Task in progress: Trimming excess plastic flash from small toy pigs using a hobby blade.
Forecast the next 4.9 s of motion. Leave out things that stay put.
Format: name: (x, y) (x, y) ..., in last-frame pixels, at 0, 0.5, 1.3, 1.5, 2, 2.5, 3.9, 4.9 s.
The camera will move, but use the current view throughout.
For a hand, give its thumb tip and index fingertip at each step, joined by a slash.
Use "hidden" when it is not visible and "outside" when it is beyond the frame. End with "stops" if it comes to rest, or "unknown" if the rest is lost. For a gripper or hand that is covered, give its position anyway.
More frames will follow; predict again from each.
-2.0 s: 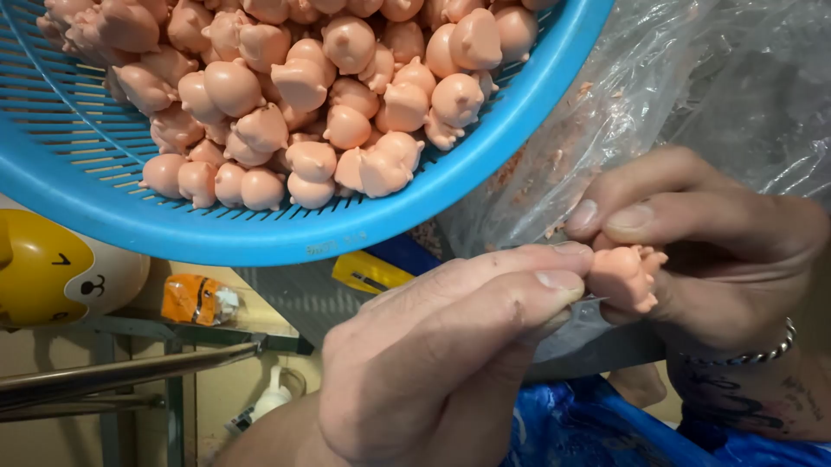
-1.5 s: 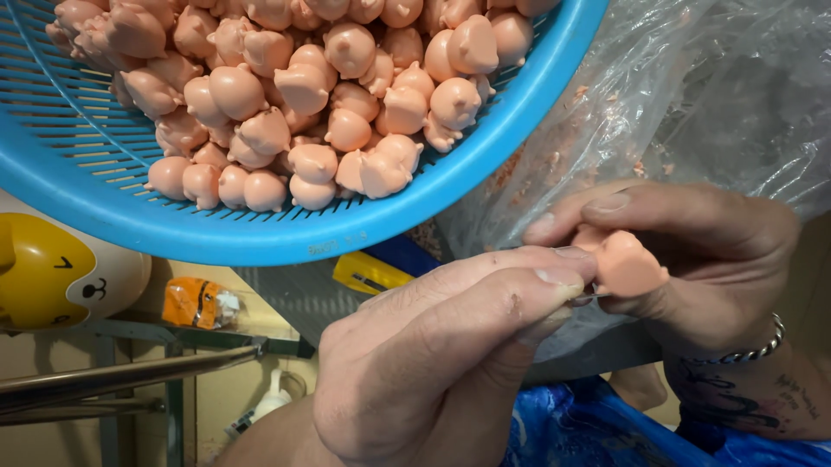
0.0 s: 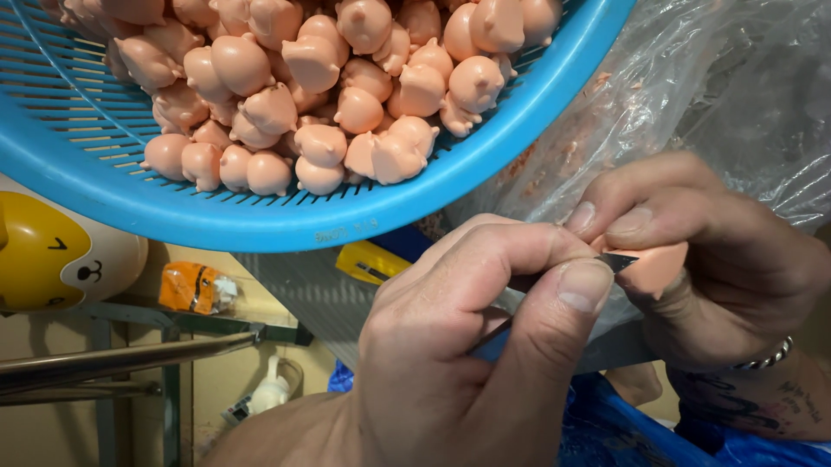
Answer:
hobby knife with dark blade: (613, 262) (615, 268) (618, 266) (617, 269) (625, 275) (626, 275) (628, 276) (601, 259)
small pink toy pig: (649, 266) (650, 267) (649, 262) (649, 262) (646, 256) (646, 254) (645, 251) (642, 247)
left hand: (585, 284)/(589, 277) (588, 296)/(600, 286) (590, 289)/(599, 272) (592, 294)/(598, 275) (597, 299)/(607, 289) (598, 299)/(607, 289) (600, 300)/(611, 284) (580, 281)/(583, 268)
right hand: (627, 285)/(624, 233) (631, 290)/(621, 238) (631, 285)/(618, 233) (632, 288)/(616, 234) (632, 290)/(612, 231) (628, 279)/(613, 227) (617, 273)/(612, 220) (642, 274)/(618, 210)

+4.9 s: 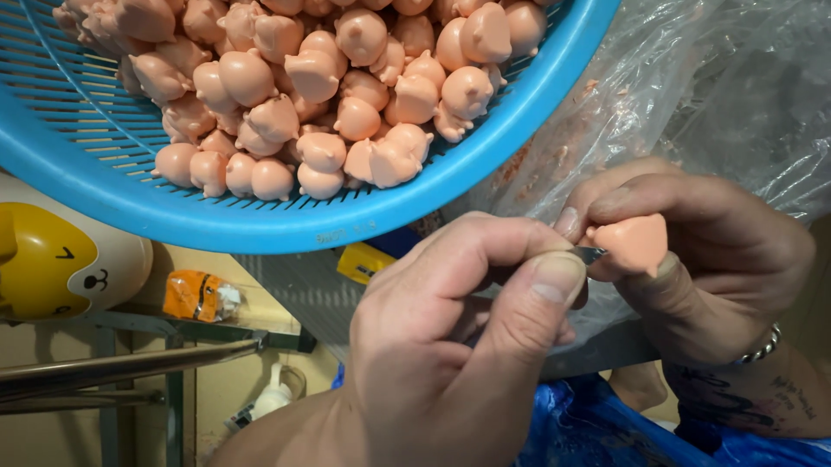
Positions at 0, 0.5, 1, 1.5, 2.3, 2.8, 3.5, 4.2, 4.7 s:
hobby knife with dark blade: (586, 254) (597, 261) (591, 258) (561, 240) (590, 237) (589, 237) (593, 247) (566, 252) (562, 296)
small pink toy pig: (630, 246) (629, 244) (627, 244) (615, 243) (616, 248) (613, 252) (617, 259) (627, 251) (630, 241)
left hand: (566, 274)/(569, 263) (576, 279)/(578, 273) (567, 278)/(572, 267) (545, 274)/(547, 262) (589, 277)/(582, 263) (610, 283)/(596, 266) (624, 283)/(615, 268) (591, 288)/(581, 279) (591, 282)/(586, 281)
right hand: (630, 272)/(607, 211) (622, 277)/(624, 207) (620, 270)/(626, 207) (642, 280)/(584, 180) (632, 301)/(615, 198) (628, 315)/(613, 202) (644, 305)/(613, 202) (608, 300)/(590, 207) (684, 242)/(618, 177)

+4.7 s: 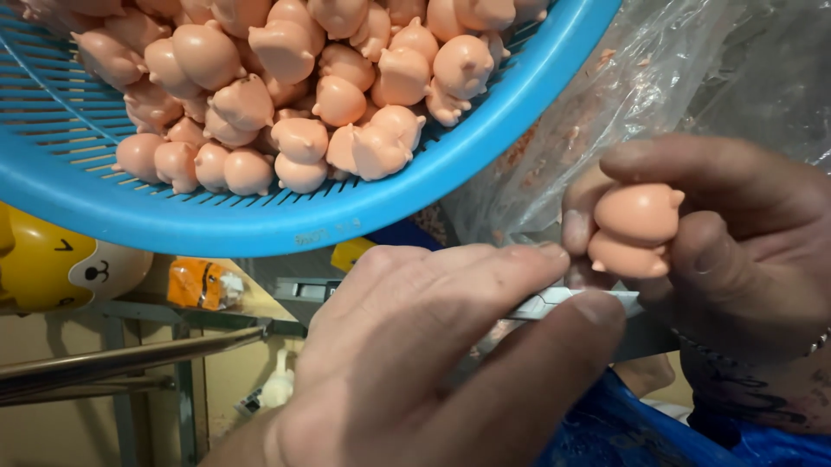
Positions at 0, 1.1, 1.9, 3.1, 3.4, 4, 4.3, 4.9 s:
hobby knife with dark blade: (552, 301) (602, 279) (608, 279) (600, 265) (606, 266) (576, 272) (559, 272) (577, 282)
small pink toy pig: (634, 231) (623, 232) (617, 234) (607, 238) (599, 239) (601, 247) (599, 240) (620, 211)
left hand: (587, 284)/(579, 285) (604, 285)/(608, 275) (605, 285)/(608, 275) (599, 272)/(609, 258) (603, 285)/(607, 264) (564, 291)/(559, 265) (540, 297)/(530, 263) (561, 303)/(549, 269)
right hand: (697, 232)/(621, 157) (667, 245)/(610, 168) (657, 251)/(604, 172) (638, 248)/(591, 180) (644, 241)/(575, 185) (662, 246)/(574, 183) (628, 273)/(608, 206) (681, 178)/(618, 138)

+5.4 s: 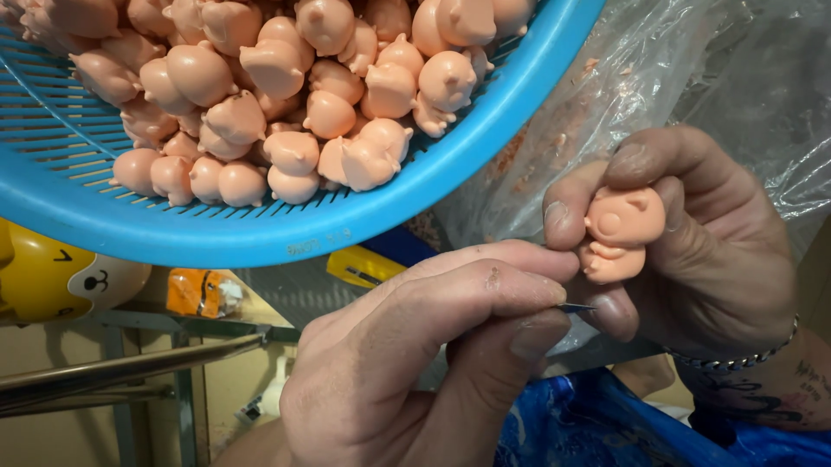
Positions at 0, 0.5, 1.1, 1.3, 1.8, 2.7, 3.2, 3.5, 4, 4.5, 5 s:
hobby knife with dark blade: (571, 307) (540, 264) (558, 251) (554, 253) (556, 259) (565, 274) (555, 264) (559, 267) (566, 277) (558, 271) (558, 271)
small pink toy pig: (621, 232) (621, 228) (590, 243) (584, 244) (577, 249) (578, 257) (580, 260) stops
left hand: (550, 322)/(540, 292) (521, 278)/(520, 256) (526, 267)/(531, 259) (522, 269)/(523, 264) (528, 276)/(524, 275) (542, 283)/(534, 281) (529, 275)/(529, 275) (530, 278)/(533, 280) (545, 285)/(538, 277) (538, 279)/(532, 284) (541, 279)/(530, 282)
right hand: (668, 215)/(627, 168) (680, 247)/(643, 164) (620, 270)/(619, 206) (607, 270)/(607, 215) (606, 276)/(598, 218) (609, 277)/(598, 223) (613, 285)/(603, 231) (614, 283)/(602, 233) (612, 285)/(598, 234) stops

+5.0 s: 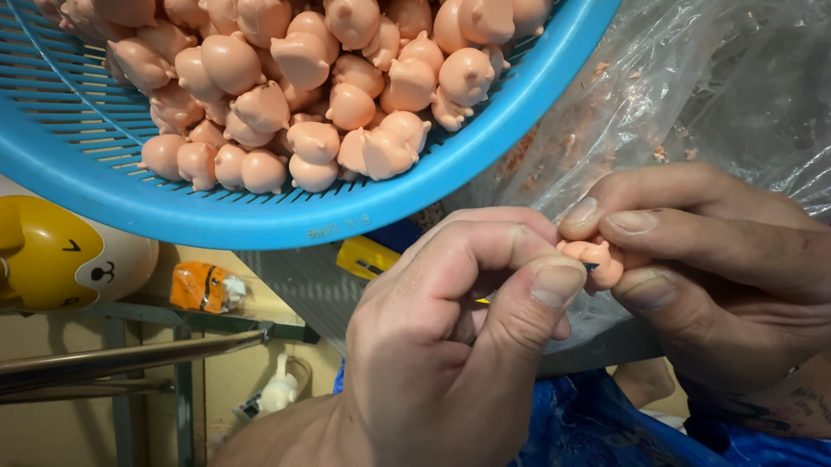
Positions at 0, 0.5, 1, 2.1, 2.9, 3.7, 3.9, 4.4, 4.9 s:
hobby knife with dark blade: (588, 266) (587, 268) (587, 267) (588, 265) (598, 263) (577, 267) (566, 303) (588, 340) (632, 294)
small pink toy pig: (592, 262) (592, 262) (592, 262) (591, 261) (619, 266) (647, 199) hidden hidden hidden
small pink toy pig: (475, 21) (475, 21) (475, 21) (475, 21) (475, 21) (475, 21) (475, 21) (510, 15) (725, 216)
left hand: (572, 274)/(558, 277) (569, 276)/(556, 273) (570, 273)/(557, 277) (568, 275)/(557, 274) (577, 274)/(564, 260) (551, 269)/(557, 257) (534, 307)/(538, 294) (560, 342)/(564, 325) (614, 299)/(605, 286)
right hand: (629, 287)/(615, 235) (631, 287)/(617, 236) (631, 287)/(616, 236) (632, 288)/(617, 237) (654, 276)/(626, 230) (700, 186)/(660, 197) (652, 171)/(630, 126) (567, 82)/outside (752, 234)/(702, 151)

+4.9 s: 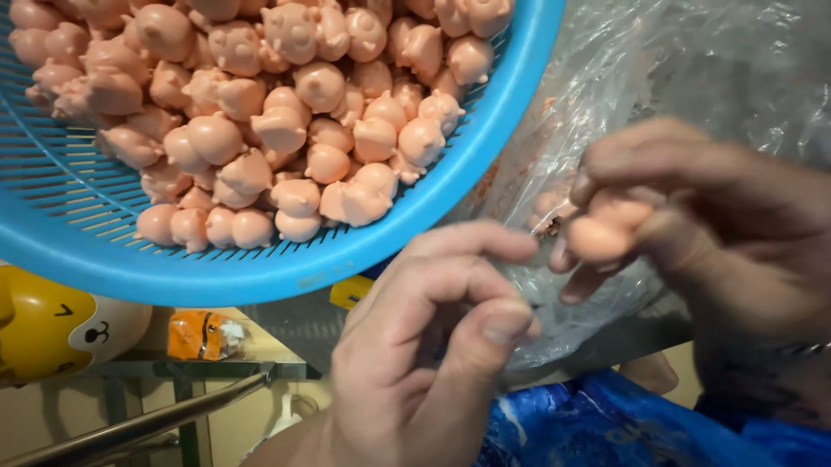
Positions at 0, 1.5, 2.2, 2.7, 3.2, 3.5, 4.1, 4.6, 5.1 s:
hobby knife with dark blade: (532, 309) (585, 241) (587, 225) (587, 231) (591, 240) (591, 237) (588, 246) stops
small pink toy pig: (608, 227) (616, 228) (611, 234) (610, 240) (606, 242) (608, 244) (601, 246) stops
left hand: (514, 316)/(515, 303) (572, 252)/(567, 232) (571, 240)/(567, 234) (573, 243)/(565, 241) (575, 251)/(569, 248) (578, 249)/(569, 246) (570, 257)/(568, 251) (574, 258)/(567, 250) (568, 263)/(566, 257)
right hand: (650, 233)/(600, 165) (635, 273)/(617, 187) (610, 267)/(637, 198) (607, 266)/(637, 209) (610, 269)/(634, 209) (606, 264)/(631, 208) (605, 274)/(625, 214) (603, 279)/(619, 214) (601, 286)/(605, 207)

